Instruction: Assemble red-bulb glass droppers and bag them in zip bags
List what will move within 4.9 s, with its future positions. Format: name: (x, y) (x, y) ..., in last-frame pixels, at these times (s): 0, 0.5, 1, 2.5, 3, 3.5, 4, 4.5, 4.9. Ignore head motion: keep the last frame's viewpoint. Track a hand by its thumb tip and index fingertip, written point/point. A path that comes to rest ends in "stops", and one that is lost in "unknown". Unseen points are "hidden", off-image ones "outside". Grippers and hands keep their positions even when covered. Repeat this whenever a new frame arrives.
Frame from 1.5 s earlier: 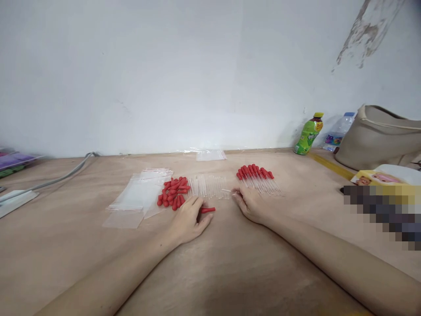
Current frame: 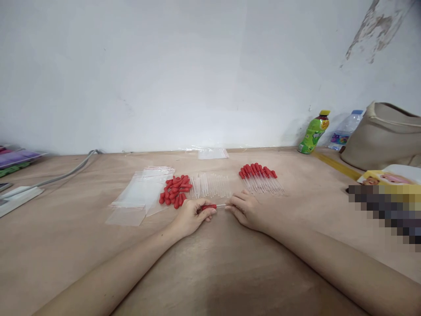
clear glass dropper tube: (224, 206) (224, 206) (223, 208) hidden hidden hidden hidden (245, 185) (245, 185)
red rubber bulb: (209, 207) (209, 207) (208, 210) (237, 173) (230, 175) (237, 175) stops
clear glass dropper tube: hidden hidden hidden hidden hidden hidden (226, 185) (224, 191) (221, 197)
red rubber bulb: hidden hidden hidden hidden hidden hidden hidden (193, 178) (203, 199)
left hand: (215, 209)/(216, 210) (215, 210)/(216, 211) (217, 212)/(217, 214) (209, 210)/(214, 206) (209, 210)/(214, 206) (201, 199)/(202, 196) (191, 183)/(191, 187) (192, 180)/(193, 178) (205, 202)/(204, 200)
right hand: (229, 207)/(228, 209) (230, 206)/(228, 210) (226, 207)/(226, 213) (239, 179)/(244, 183) (232, 184)/(235, 189) (239, 183)/(242, 188) (232, 188)/(232, 190) (232, 194)/(230, 196) (231, 199)/(227, 201)

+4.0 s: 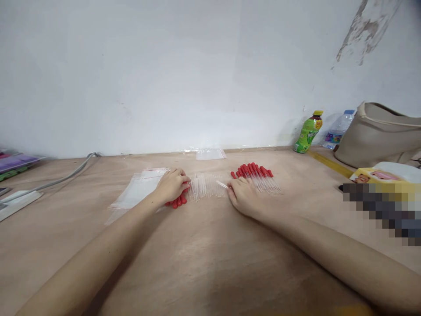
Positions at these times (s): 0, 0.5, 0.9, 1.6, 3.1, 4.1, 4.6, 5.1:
clear glass dropper tube: (224, 185) (222, 191) (219, 197) (217, 201) (218, 208) hidden hidden hidden
red rubber bulb: hidden (191, 179) (202, 200) (203, 201) (204, 211) (237, 171) (235, 174) (235, 174)
left hand: (189, 184)/(189, 188) (190, 181)/(191, 179) (203, 202)/(202, 200) (208, 203)/(207, 199) (212, 213)/(213, 214) (207, 209)/(209, 205) (207, 209)/(209, 205) (191, 192)/(191, 191)
right hand: (230, 188)/(230, 190) (230, 193)/(228, 195) (228, 199)/(225, 200) (225, 204)/(222, 206) (221, 207)/(225, 214) (242, 174)/(244, 180) (229, 178)/(237, 183) (224, 182)/(227, 185)

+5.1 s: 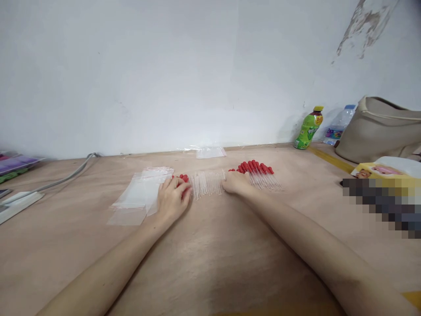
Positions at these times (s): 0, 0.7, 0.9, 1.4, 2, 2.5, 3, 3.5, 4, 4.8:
clear glass dropper tube: (224, 176) (225, 187) (223, 187) (218, 195) (219, 201) (220, 200) (220, 204) (217, 206) hidden hidden
red rubber bulb: hidden (183, 180) (196, 187) (203, 195) (206, 201) (205, 202) (206, 206) (206, 206) (237, 168) hidden
left hand: (191, 190)/(191, 189) (186, 184)/(188, 181) (196, 189)/(196, 182) (207, 197)/(201, 197) (211, 204)/(212, 203) (211, 206)/(212, 202) (213, 208)/(215, 204) (210, 210)/(213, 201) (208, 209)/(215, 202) (195, 196)/(191, 192)
right hand: (225, 180)/(227, 183) (230, 191)/(233, 192) (230, 194)/(228, 192) (227, 199)/(225, 199) (227, 202)/(224, 205) (226, 200)/(225, 203) (223, 203)/(227, 210) (223, 206)/(227, 213) (241, 171)/(244, 176) (229, 179)/(233, 183)

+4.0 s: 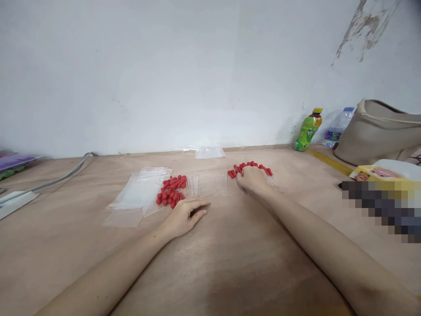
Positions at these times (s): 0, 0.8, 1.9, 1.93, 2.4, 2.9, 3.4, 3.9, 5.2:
clear glass dropper tube: hidden hidden (223, 197) (223, 198) (221, 200) (221, 207) (222, 202) (220, 206) hidden
red rubber bulb: hidden hidden (205, 205) (205, 205) (206, 199) (209, 210) (205, 205) (205, 209) (242, 166)
left hand: (206, 210)/(213, 203) (193, 197)/(188, 192) (208, 206)/(211, 205) (208, 206)/(211, 205) (210, 202)/(211, 203) (212, 210)/(215, 213) (212, 208)/(212, 205) (213, 211)/(214, 208) (210, 208)/(211, 202)
right hand: (240, 172)/(243, 177) (227, 180)/(231, 184) (234, 199)/(227, 197) (233, 200)/(227, 199) (229, 203)/(226, 204) (229, 206)/(225, 209) (229, 203)/(227, 203) (225, 204)/(225, 208) (243, 172)/(245, 176)

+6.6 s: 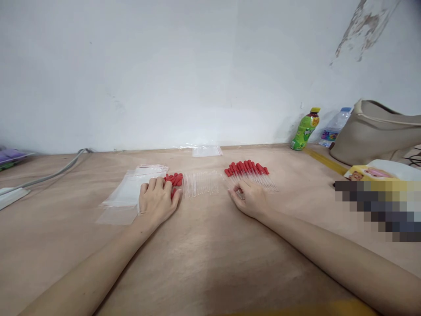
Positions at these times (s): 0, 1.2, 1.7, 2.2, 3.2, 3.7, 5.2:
clear glass dropper tube: (228, 185) (218, 199) (218, 205) (218, 203) (216, 204) (244, 171) hidden
red rubber bulb: hidden (203, 198) (205, 206) (203, 204) (202, 204) (236, 162) hidden
left hand: (181, 190)/(171, 191) (206, 200)/(207, 199) (209, 207)/(210, 209) (208, 206)/(208, 206) (207, 207)/(209, 203) (204, 205)/(206, 206) (206, 208)/(208, 206)
right hand: (232, 189)/(236, 192) (222, 203)/(218, 201) (222, 205)/(219, 207) (227, 203)/(225, 205) (220, 206)/(222, 214) (243, 169)/(247, 177) (233, 199)/(229, 197)

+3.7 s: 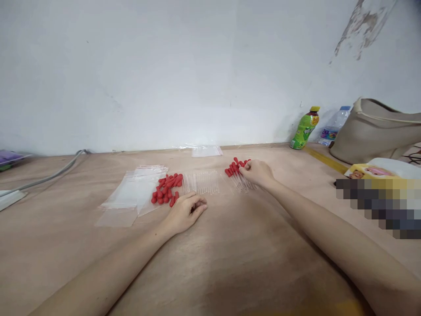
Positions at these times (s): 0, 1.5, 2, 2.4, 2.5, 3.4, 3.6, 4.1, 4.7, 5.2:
clear glass dropper tube: hidden (227, 195) (219, 203) (219, 202) (219, 204) (219, 205) (220, 205) (218, 210) (220, 206) hidden
red rubber bulb: hidden (202, 208) (204, 202) (203, 203) (205, 204) (203, 207) (204, 208) (205, 212) (206, 205) (250, 162)
red rubber bulb: hidden hidden (171, 203) (171, 203) (171, 203) (171, 203) (171, 203) (171, 203) (171, 203) (183, 202)
left hand: (205, 206)/(207, 206) (206, 209)/(209, 206) (207, 204)/(209, 203) (208, 204)/(209, 204) (208, 206)/(209, 207) (209, 208)/(211, 207) (211, 210)/(211, 209) (211, 215)/(215, 212) (208, 208)/(209, 200) (182, 202)/(176, 199)
right hand: (243, 169)/(247, 177) (234, 200)/(230, 197) (226, 207)/(221, 205) (225, 206)/(220, 205) (225, 206)/(220, 207) (226, 205)/(224, 208) (226, 206)/(224, 209) (222, 210)/(223, 216) (224, 204)/(225, 210) (250, 166)/(253, 172)

